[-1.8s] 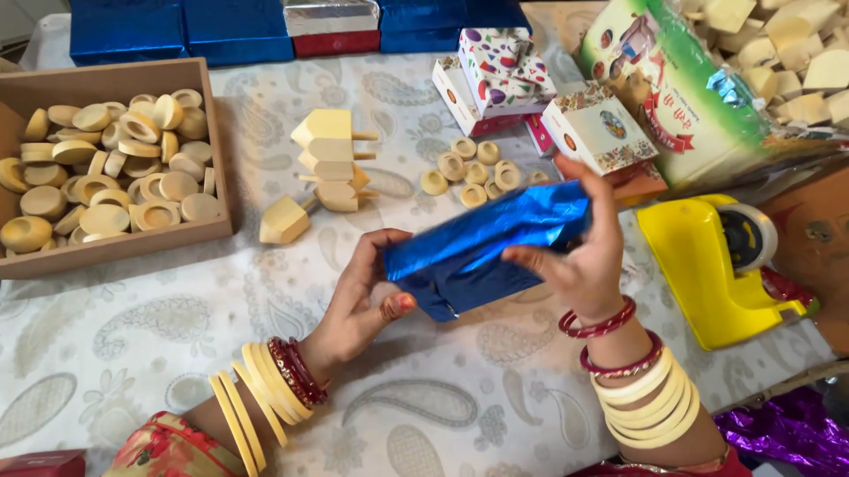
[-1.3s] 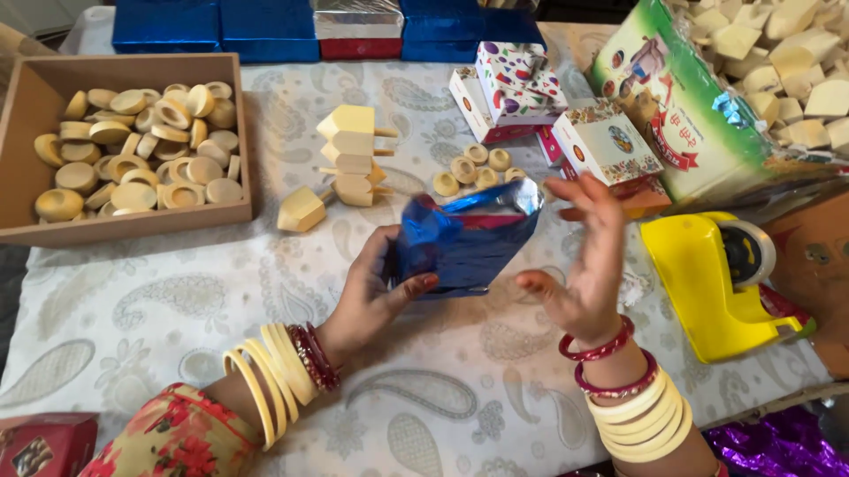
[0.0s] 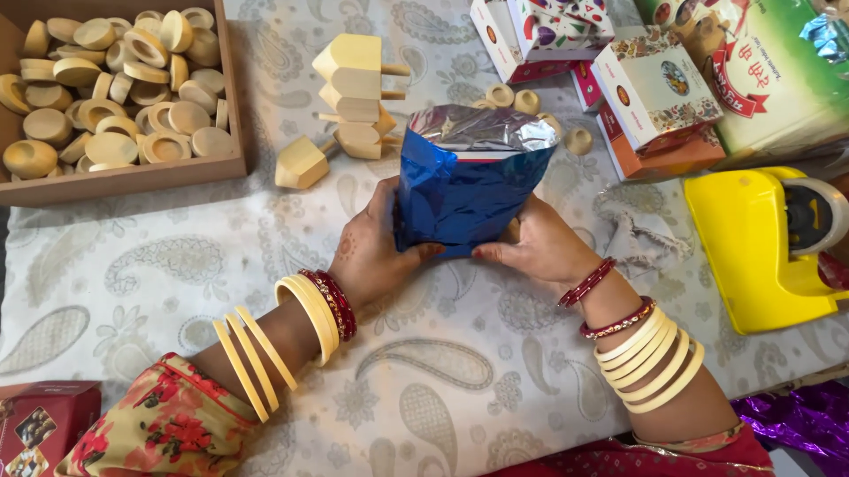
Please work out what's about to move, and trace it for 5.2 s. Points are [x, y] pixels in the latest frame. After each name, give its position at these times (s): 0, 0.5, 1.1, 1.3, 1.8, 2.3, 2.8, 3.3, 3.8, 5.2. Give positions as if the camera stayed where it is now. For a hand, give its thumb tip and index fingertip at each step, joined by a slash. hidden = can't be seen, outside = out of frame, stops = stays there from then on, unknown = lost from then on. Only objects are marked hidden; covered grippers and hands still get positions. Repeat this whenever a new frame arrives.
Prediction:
box wrapped in blue foil: [468, 183] [468, 189] [480, 226] [477, 236] [465, 245] [480, 224] [486, 252] [493, 271] [496, 280] [462, 244]
left hand: [438, 248]/[404, 177] [435, 251]/[406, 174] [446, 261]/[440, 198] [443, 256]/[441, 207] [437, 239]/[438, 220] [413, 273]/[428, 178] [464, 305]/[455, 186] [475, 353]/[469, 213] [462, 318]/[484, 249] [442, 257]/[435, 209]
right hand: [474, 256]/[478, 180] [474, 252]/[466, 200] [498, 235]/[485, 194] [490, 236]/[485, 199] [472, 291]/[519, 159] [479, 261]/[518, 142] [494, 260]/[522, 150] [491, 276]/[501, 180] [499, 274]/[502, 242] [519, 244]/[480, 195]

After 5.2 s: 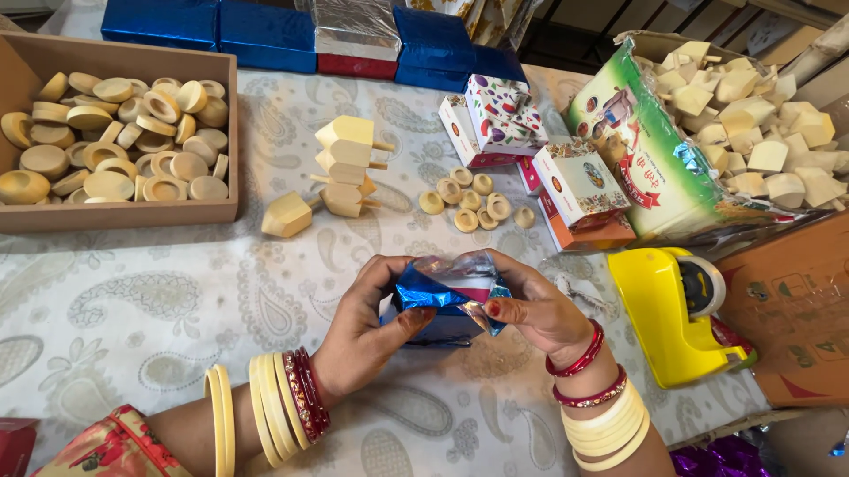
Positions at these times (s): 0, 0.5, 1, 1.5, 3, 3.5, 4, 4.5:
box wrapped in blue foil: [446, 301] [455, 298] [405, 257] [393, 261] [430, 275] [407, 261] stops
left hand: [429, 311]/[425, 270] [427, 307]/[421, 266] [368, 241]/[367, 225] [366, 237]/[363, 231] [405, 265]/[393, 241] [382, 243]/[369, 225] [389, 246]/[372, 230] [388, 247]/[370, 232]
right hand: [493, 302]/[459, 262] [520, 317]/[480, 255] [492, 297]/[486, 257] [440, 327]/[423, 260] [512, 271]/[576, 182] [438, 330]/[423, 262] [447, 324]/[435, 255] [434, 328]/[424, 260]

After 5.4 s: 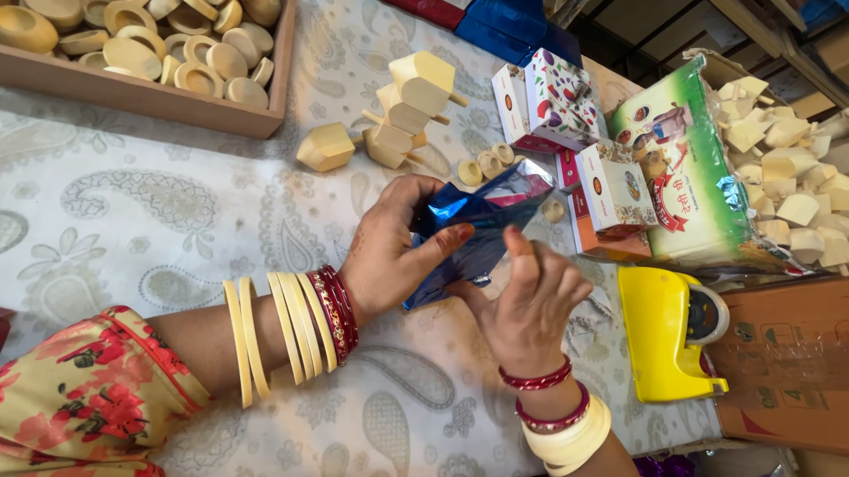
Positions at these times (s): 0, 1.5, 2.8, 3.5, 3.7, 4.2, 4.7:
box wrapped in blue foil: [471, 232] [455, 236] [456, 226] [484, 265] [489, 275] [495, 287] [496, 281]
left hand: [466, 233]/[445, 193] [444, 207]/[422, 185] [447, 206]/[428, 183] [465, 252]/[454, 213] [469, 261]/[467, 225] [483, 295]/[488, 242] [473, 278]/[487, 240]
right hand: [453, 278]/[511, 233] [464, 304]/[473, 239] [466, 271]/[555, 187] [523, 280]/[553, 199] [524, 285]/[513, 227] [522, 274]/[525, 231] [523, 263]/[531, 226]

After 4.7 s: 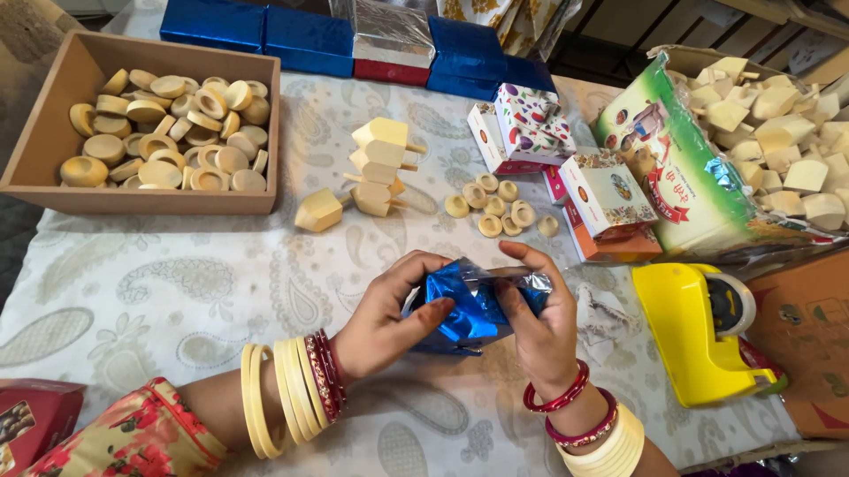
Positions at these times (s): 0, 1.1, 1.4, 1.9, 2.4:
left hand: [447, 305]/[457, 269] [442, 282]/[443, 273] [440, 314]/[434, 256] [439, 291]/[430, 250] [436, 298]/[435, 251]
right hand: [500, 284]/[502, 249] [458, 341]/[467, 300] [456, 339]/[467, 289] [445, 358]/[450, 315] [449, 352]/[460, 298]

